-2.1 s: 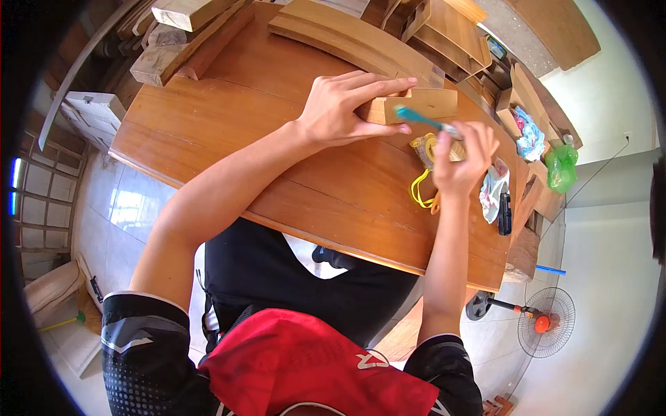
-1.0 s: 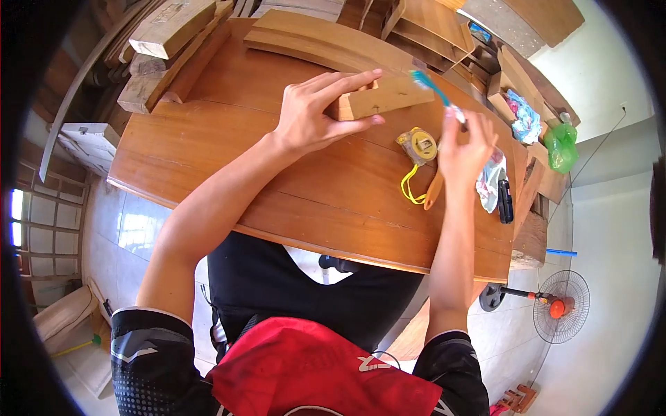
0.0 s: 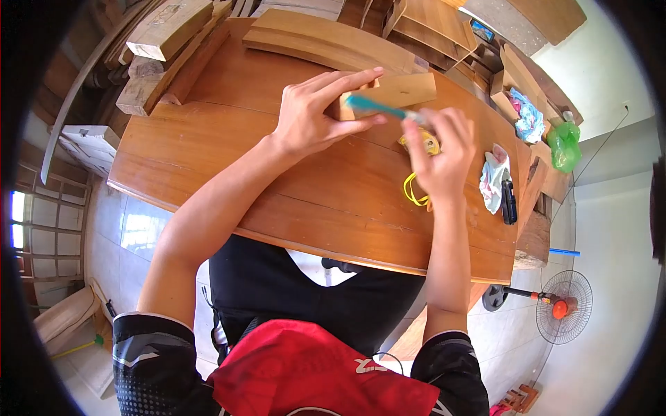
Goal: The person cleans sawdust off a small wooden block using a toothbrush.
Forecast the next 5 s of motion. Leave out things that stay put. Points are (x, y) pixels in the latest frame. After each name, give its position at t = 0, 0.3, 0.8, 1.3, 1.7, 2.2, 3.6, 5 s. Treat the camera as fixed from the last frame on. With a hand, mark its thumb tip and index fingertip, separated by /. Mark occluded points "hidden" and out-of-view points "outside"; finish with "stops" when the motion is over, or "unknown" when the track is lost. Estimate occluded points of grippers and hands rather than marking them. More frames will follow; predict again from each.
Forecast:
small wooden block: (388, 95) (390, 92) (382, 90) (383, 91) (376, 84) (383, 83) (378, 81) (389, 82)
teal and white toothbrush: (402, 114) (390, 117) (418, 105) (444, 100) (446, 98) (402, 109) (443, 98) (393, 118)
left hand: (374, 120)/(378, 70) (383, 117)/(382, 68) (376, 112)/(376, 61) (374, 113)/(370, 65) (370, 101)/(361, 57) (371, 106)/(369, 61) (355, 93)/(363, 57) (364, 106)/(368, 62)
right hand: (403, 120)/(416, 119) (392, 122)/(406, 121) (414, 113)/(425, 114) (439, 108)/(448, 113) (440, 105)/(446, 111) (403, 118)/(413, 118) (435, 111)/(444, 113) (399, 121)/(406, 125)

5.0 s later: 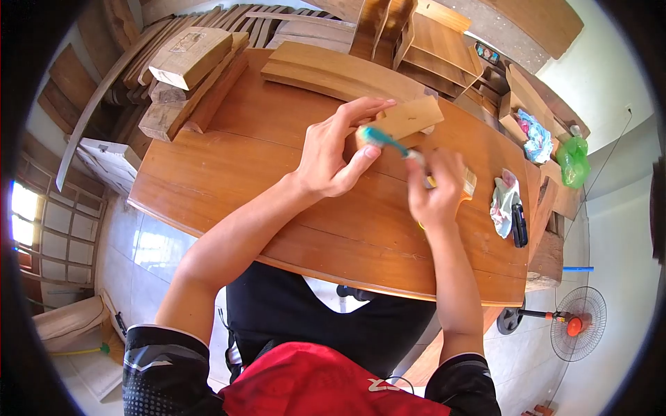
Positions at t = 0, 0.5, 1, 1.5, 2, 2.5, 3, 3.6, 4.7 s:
small wooden block: (401, 121) (393, 120) (397, 123) (401, 120) (398, 119) (398, 120) (400, 118) (396, 115) (395, 108)
teal and white toothbrush: (406, 152) (445, 135) (445, 134) (411, 150) (430, 141) (441, 137) (414, 147) (442, 137) (436, 141)
left hand: (378, 143)/(381, 101) (377, 143)/(380, 102) (380, 150)/(379, 108) (378, 147)/(378, 107) (377, 147)/(378, 107) (378, 147)/(378, 107) (377, 144)/(377, 105) (374, 138)/(376, 99) (368, 132)/(374, 92)
right hand: (411, 155)/(418, 158) (440, 143)/(445, 153) (445, 145)/(444, 148) (410, 155)/(424, 170) (430, 148)/(437, 157) (437, 147)/(443, 160) (418, 152)/(428, 162) (437, 148)/(446, 163) (431, 149)/(441, 160)

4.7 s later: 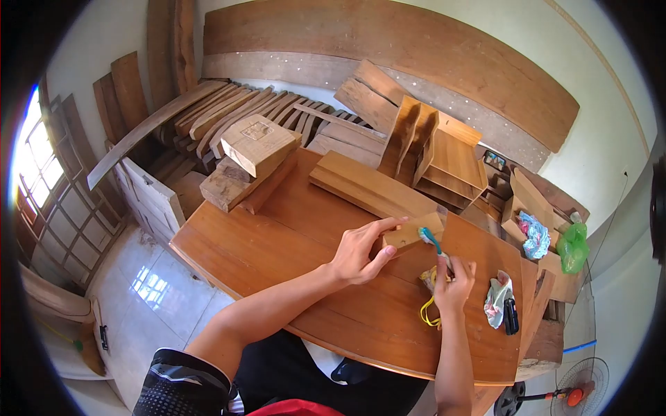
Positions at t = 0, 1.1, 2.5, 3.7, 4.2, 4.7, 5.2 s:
small wooden block: (413, 231) (415, 235) (413, 235) (416, 240) stops
teal and white toothbrush: (440, 253) (427, 253) (445, 247) (439, 249) (457, 244) (427, 258) (421, 262)
left hand: (393, 247)/(400, 218) (395, 249)/(399, 223) (395, 251)/(400, 225) (400, 255)/(406, 227) (398, 255)/(402, 227) (402, 260)/(404, 230) (402, 263)/(404, 231)
right hand: (436, 259)/(443, 267) (429, 260)/(435, 257) (444, 254)/(446, 255) (439, 257)/(444, 259) (450, 253)/(452, 255) (428, 264)/(433, 264) (425, 262)/(431, 263)

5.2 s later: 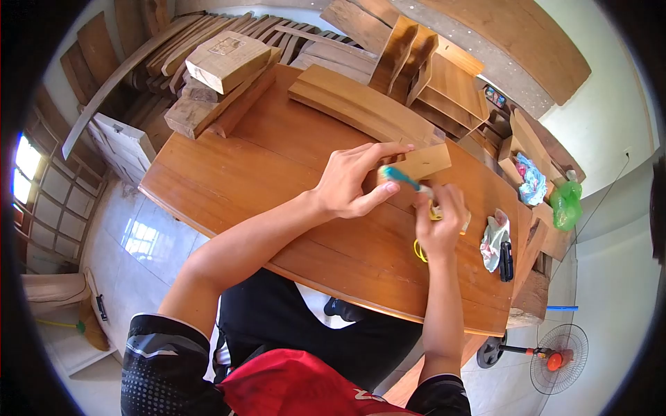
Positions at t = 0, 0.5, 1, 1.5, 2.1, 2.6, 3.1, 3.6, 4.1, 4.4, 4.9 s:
small wooden block: (415, 164) (409, 160) (407, 159) (403, 156) (417, 162) (413, 160) (421, 166) (419, 165) (408, 165) (414, 164) (406, 158)
teal and white toothbrush: (418, 187) (434, 177) (431, 177) (445, 177) (423, 182) (443, 176) (422, 184) (424, 183) (454, 175) (435, 177) (454, 174)
left hand: (397, 186)/(400, 149) (394, 180)/(400, 141) (395, 181)/(401, 139) (393, 176)/(397, 137) (397, 180)/(402, 145) (395, 177)/(399, 142) (397, 186)/(406, 146) (397, 186)/(406, 149) (395, 181)/(399, 142) (402, 200)/(406, 145) (393, 176)/(398, 138)
right hand: (423, 188)/(429, 189) (434, 183)/(436, 189) (430, 185)/(429, 187) (442, 182)/(438, 181) (427, 186)/(430, 186) (437, 185)/(443, 187) (425, 192)/(433, 193) (424, 190)/(432, 193) (454, 182)/(457, 187) (434, 186)/(440, 186) (451, 182)/(453, 185)

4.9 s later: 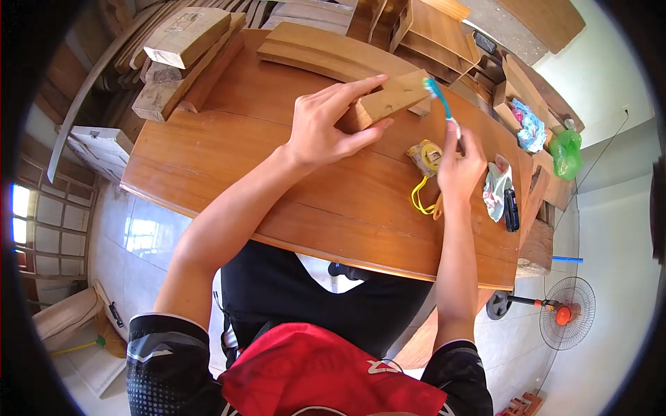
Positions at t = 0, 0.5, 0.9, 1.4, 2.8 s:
small wooden block: (391, 100) (399, 100) (395, 94) (402, 106) (403, 119)
teal and white toothbrush: (448, 116) (406, 136) (409, 129) (426, 123) (440, 118)
left hand: (378, 122)/(379, 79) (384, 127)/(387, 80) (375, 118)/(378, 75) (389, 131)/(393, 86) (394, 140)/(398, 93)
right hand: (446, 126)/(449, 129) (415, 139)/(419, 140) (413, 135)/(420, 136) (427, 131)/(430, 131) (437, 128)/(441, 134)

